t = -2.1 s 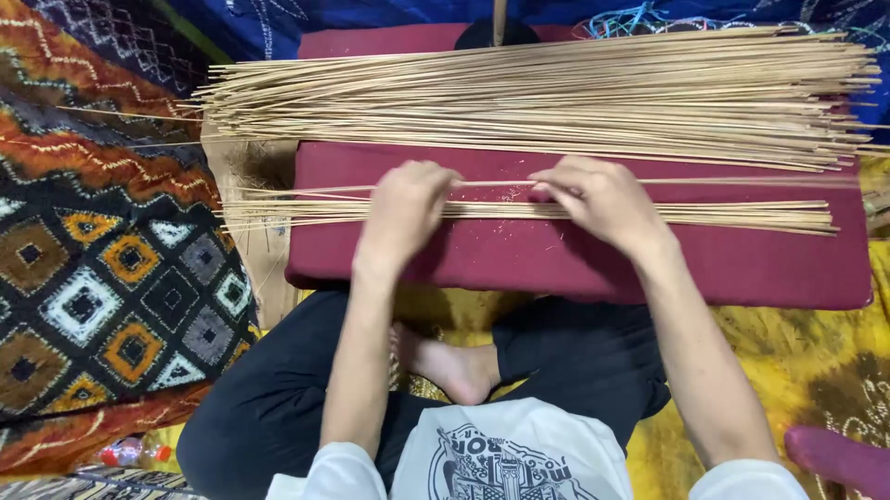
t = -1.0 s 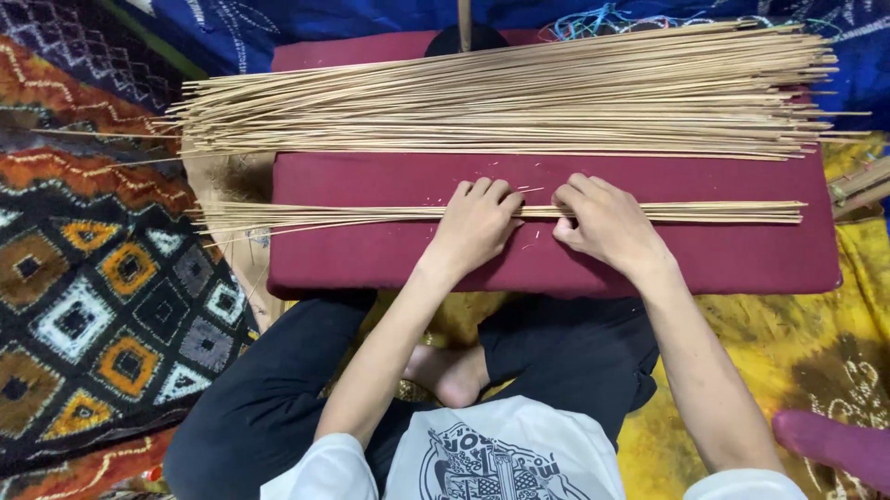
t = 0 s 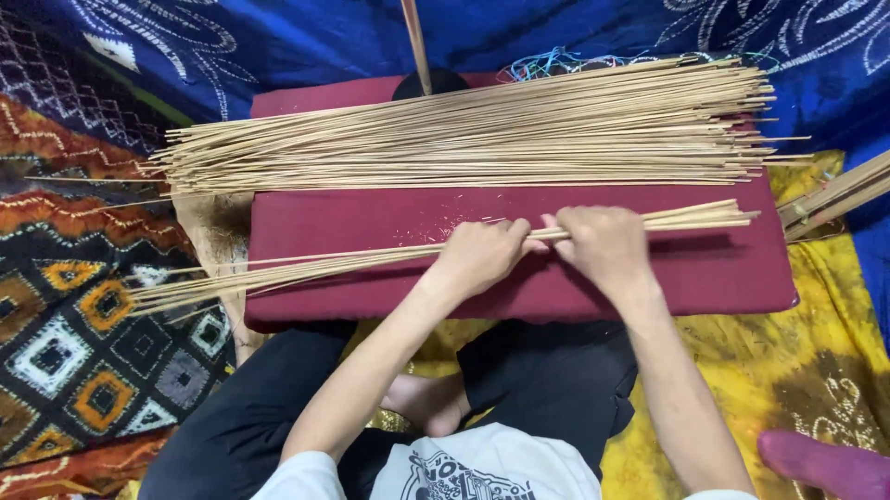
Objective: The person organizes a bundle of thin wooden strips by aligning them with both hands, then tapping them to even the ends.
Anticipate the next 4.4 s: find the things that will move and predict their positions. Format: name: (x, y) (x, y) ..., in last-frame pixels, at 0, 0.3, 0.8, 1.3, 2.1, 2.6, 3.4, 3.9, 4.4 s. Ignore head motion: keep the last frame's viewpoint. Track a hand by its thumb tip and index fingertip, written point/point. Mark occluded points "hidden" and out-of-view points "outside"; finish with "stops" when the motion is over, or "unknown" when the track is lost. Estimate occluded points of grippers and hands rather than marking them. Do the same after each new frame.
small bundle of thin wooden strips: (445, 249) (419, 252) (408, 245) (391, 248) (385, 251) (404, 262) (451, 259) (452, 255) (458, 260)
left hand: (530, 244)/(513, 236) (550, 245)/(531, 236) (535, 234)/(513, 231) (550, 247)/(526, 239) (470, 244)/(455, 243) (471, 255)/(460, 252) (423, 268)/(423, 263) (424, 259)/(422, 259) (421, 265)/(425, 256)
right hand: (560, 235)/(570, 235) (563, 233)/(570, 236) (790, 191)/(722, 147) (690, 194)/(663, 154) (532, 216)/(539, 211) (495, 243)/(522, 256) (543, 258)/(538, 239) stops

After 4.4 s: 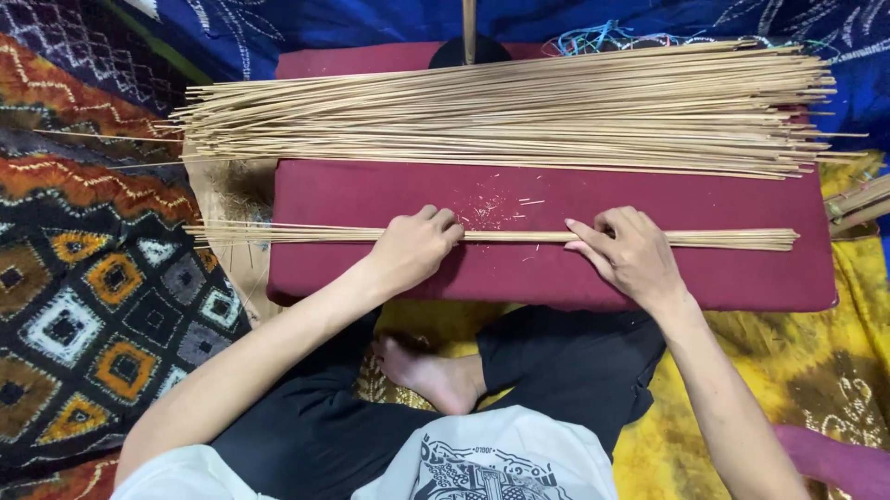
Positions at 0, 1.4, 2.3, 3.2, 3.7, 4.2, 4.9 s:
single thin wooden strip: hidden hidden (417, 183) (295, 197) (285, 202) stops
left hand: (449, 240)/(453, 231) (480, 165)/(480, 162) (464, 184)/(472, 180) (470, 201)/(472, 205) (498, 205)/(507, 208) (493, 207)/(493, 208) (497, 208)/(505, 212)
right hand: (573, 242)/(569, 226) (553, 174)/(550, 170) (574, 176)/(564, 172) (590, 198)/(577, 191) (568, 202)/(559, 197) (557, 207)/(547, 201) (534, 213)/(518, 202)

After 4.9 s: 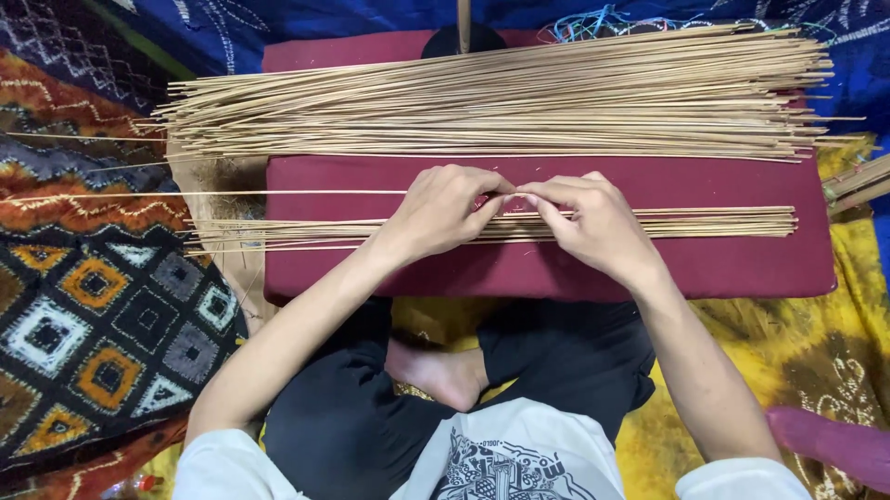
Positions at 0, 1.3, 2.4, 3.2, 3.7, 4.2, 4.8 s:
right hand: (535, 203)/(518, 192) (552, 194)/(534, 192) (540, 194)/(532, 193) (555, 185)/(541, 185) (554, 184)/(540, 184) (544, 185)/(531, 184) (518, 194)/(511, 178)

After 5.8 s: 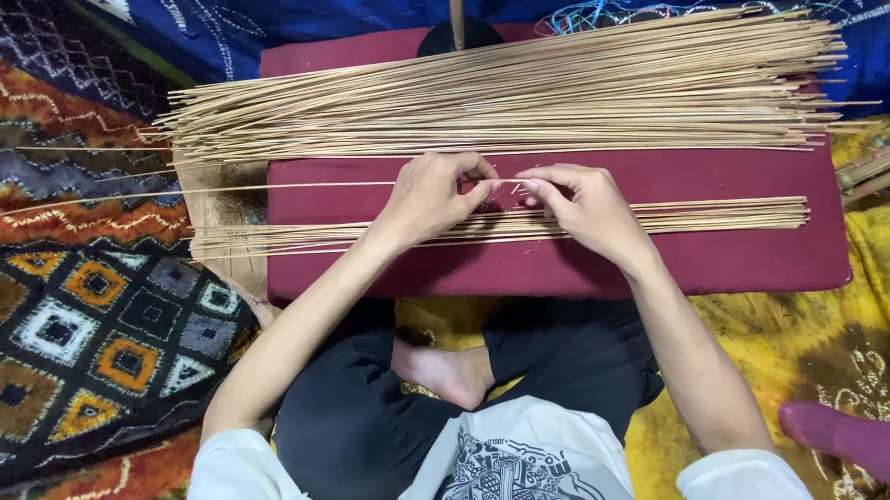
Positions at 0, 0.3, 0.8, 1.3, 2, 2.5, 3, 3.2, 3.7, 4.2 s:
single thin wooden strip: (286, 185) (287, 199) (289, 197) (287, 190) (289, 190) (284, 190) (272, 190) stops
right hand: (534, 188)/(518, 187) (529, 186)/(518, 186) (534, 184)/(520, 184) (548, 184)/(535, 182) (543, 184)/(532, 186) (551, 176)/(540, 176) (577, 154)/(568, 158) (527, 195)/(518, 190) (544, 192)/(529, 185) (536, 193)/(522, 187)

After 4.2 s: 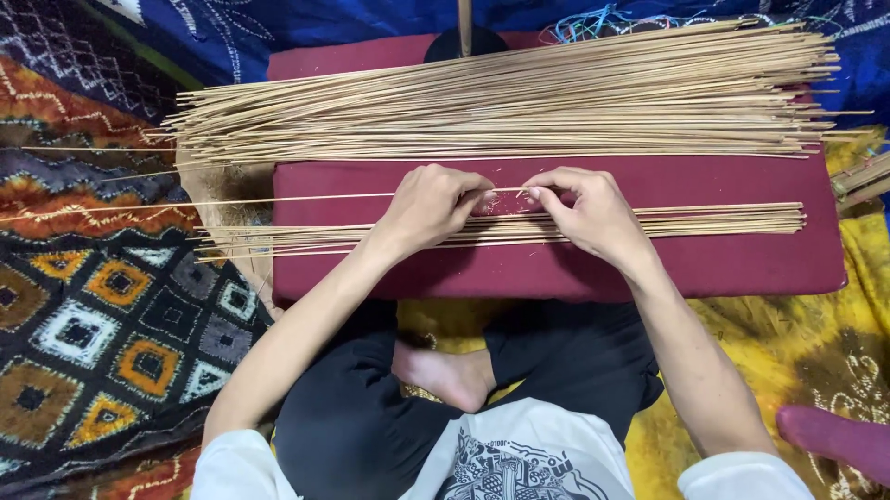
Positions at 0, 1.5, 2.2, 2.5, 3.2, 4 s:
single thin wooden strip: (281, 199) (280, 198) (271, 191) (290, 187) (298, 193) (334, 185)
right hand: (538, 198)/(524, 193) (523, 197)/(509, 193) (526, 192)/(514, 188) (514, 199)/(501, 194) (545, 197)/(528, 191) (540, 191)/(529, 187)

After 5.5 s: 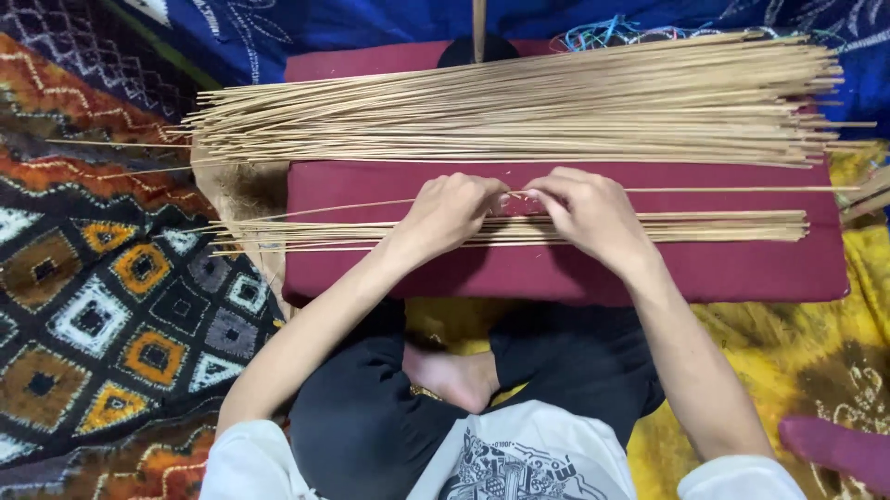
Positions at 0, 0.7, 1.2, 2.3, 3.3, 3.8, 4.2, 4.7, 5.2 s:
single thin wooden strip: (535, 192) (549, 190) (556, 194) (551, 200) (576, 194) (574, 189) (576, 191) (580, 190) (586, 191)
left hand: (490, 199)/(496, 211) (478, 194)/(483, 209) (476, 201)/(480, 214) (470, 206)/(478, 213) (468, 196)/(480, 199) (467, 197)/(478, 202) (465, 196)/(476, 199) (469, 200)/(473, 201) (473, 202)/(477, 203)
right hand: (539, 199)/(528, 195) (527, 197)/(518, 196) (527, 202)/(518, 199) (511, 206)/(502, 204) (519, 201)/(504, 194) (511, 200)/(497, 197) (513, 199)/(500, 193) (529, 202)/(516, 197) (530, 200)/(517, 197)

